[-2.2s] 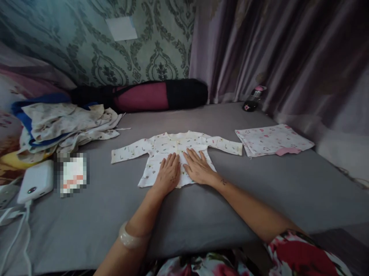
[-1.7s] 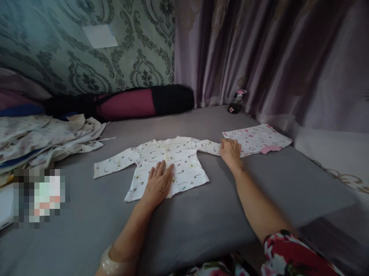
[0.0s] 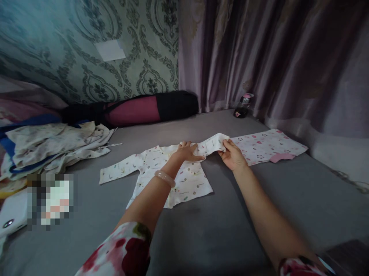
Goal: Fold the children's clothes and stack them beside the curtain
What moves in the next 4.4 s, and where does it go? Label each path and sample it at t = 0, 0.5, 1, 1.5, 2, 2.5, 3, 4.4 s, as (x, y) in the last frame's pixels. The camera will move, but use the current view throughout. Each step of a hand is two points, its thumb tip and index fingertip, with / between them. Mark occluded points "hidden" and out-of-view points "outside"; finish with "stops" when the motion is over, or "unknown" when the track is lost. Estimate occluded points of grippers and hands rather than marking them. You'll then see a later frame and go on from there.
left hand: (205, 159)/(198, 145) (174, 151)/(174, 147) (162, 153)/(161, 148) (166, 157)/(168, 154) (164, 159)/(166, 154) (163, 159)/(168, 154) (164, 160)/(167, 154) (143, 156)/(144, 152)
right hand: (222, 139)/(224, 138) (202, 129)/(202, 128) (167, 149)/(167, 150) (194, 159)/(190, 156) (197, 162)/(192, 163) (191, 144)/(194, 146) (193, 142)/(195, 143) (179, 151)/(186, 143)

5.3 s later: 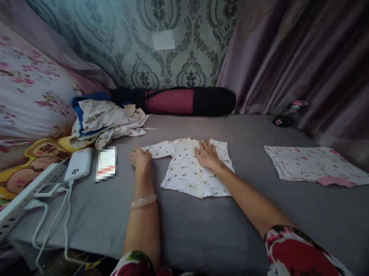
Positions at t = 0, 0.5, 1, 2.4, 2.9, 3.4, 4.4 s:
left hand: (147, 151)/(141, 151) (148, 154)/(145, 152) (145, 145)/(143, 146) (161, 130)/(159, 129) (176, 129)/(182, 130) (183, 150)/(185, 144) (194, 151)/(192, 145)
right hand: (196, 148)/(200, 142) (194, 148)/(196, 140) (184, 149)/(187, 140) (193, 137)/(188, 137) (211, 138)/(197, 140) (206, 147)/(203, 143) (196, 153)/(195, 144)

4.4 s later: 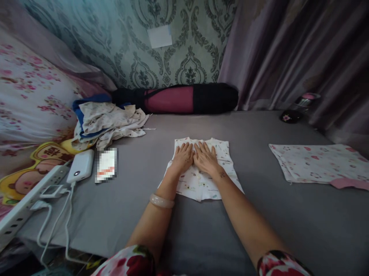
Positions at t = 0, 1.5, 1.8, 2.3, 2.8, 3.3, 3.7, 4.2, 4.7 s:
left hand: (193, 152)/(191, 145) (191, 150)/(185, 144) (190, 150)/(185, 144) (196, 173)/(196, 160) (196, 177)/(196, 164) (200, 207)/(201, 188) (200, 202)/(200, 196) (202, 194)/(198, 191) (179, 191)/(186, 188)
right hand: (196, 154)/(195, 144) (209, 147)/(215, 142) (209, 146)/(214, 142) (210, 172)/(207, 159) (209, 175)/(206, 162) (203, 194)/(200, 175) (204, 196)/(201, 179) (208, 195)/(201, 186) (231, 189)/(215, 184)

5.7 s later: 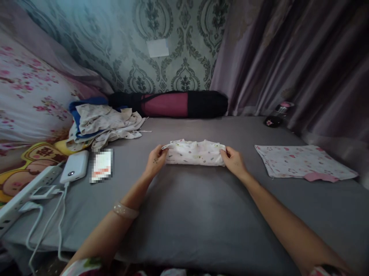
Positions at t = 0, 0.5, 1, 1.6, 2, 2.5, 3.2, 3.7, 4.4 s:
left hand: (167, 149)/(169, 152) (171, 143)/(171, 142) unknown
right hand: (221, 151)/(219, 153) (219, 146)/(219, 147) (220, 147)/(219, 141) (221, 149)/(222, 146) (221, 149)/(222, 147) (194, 151)/(192, 144) (194, 149)/(193, 142) (195, 149)/(194, 142) (197, 149)/(196, 143)

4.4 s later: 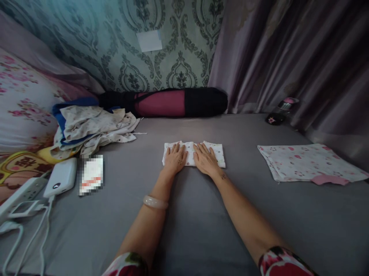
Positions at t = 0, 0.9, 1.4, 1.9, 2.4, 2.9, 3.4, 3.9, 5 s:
left hand: (186, 152)/(185, 145) (178, 149)/(174, 142) (177, 150)/(172, 145) (180, 151)/(175, 145) (185, 150)/(182, 143) (190, 154)/(188, 147) (191, 156)/(191, 148) (169, 147)/(168, 144) (174, 147)/(175, 143)
right hand: (196, 153)/(195, 145) (207, 149)/(212, 141) (209, 149)/(215, 144) (206, 150)/(210, 144) (201, 149)/(204, 141) unknown

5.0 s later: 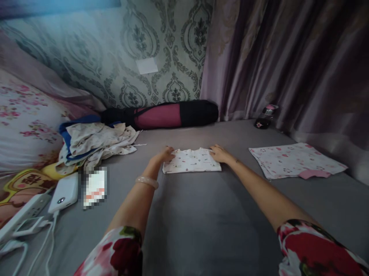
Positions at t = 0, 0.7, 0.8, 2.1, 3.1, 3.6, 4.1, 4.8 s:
white patterned baby shirt: (192, 160) (192, 159) (192, 156) (193, 172) (192, 172) stops
left hand: (173, 156)/(174, 152) (172, 153)/(172, 151) (171, 151)/(171, 149) (162, 182)/(171, 179) (191, 170)/(187, 161) (184, 169)/(178, 161) (175, 169)/(171, 161) (167, 173)/(167, 167)
right hand: (211, 152)/(209, 150) (211, 150)/(210, 148) (212, 147)/(211, 146) (226, 179)/(216, 179) (193, 169)/(193, 160) (203, 168)/(205, 159) (209, 166)/(211, 158) (203, 166)/(205, 159)

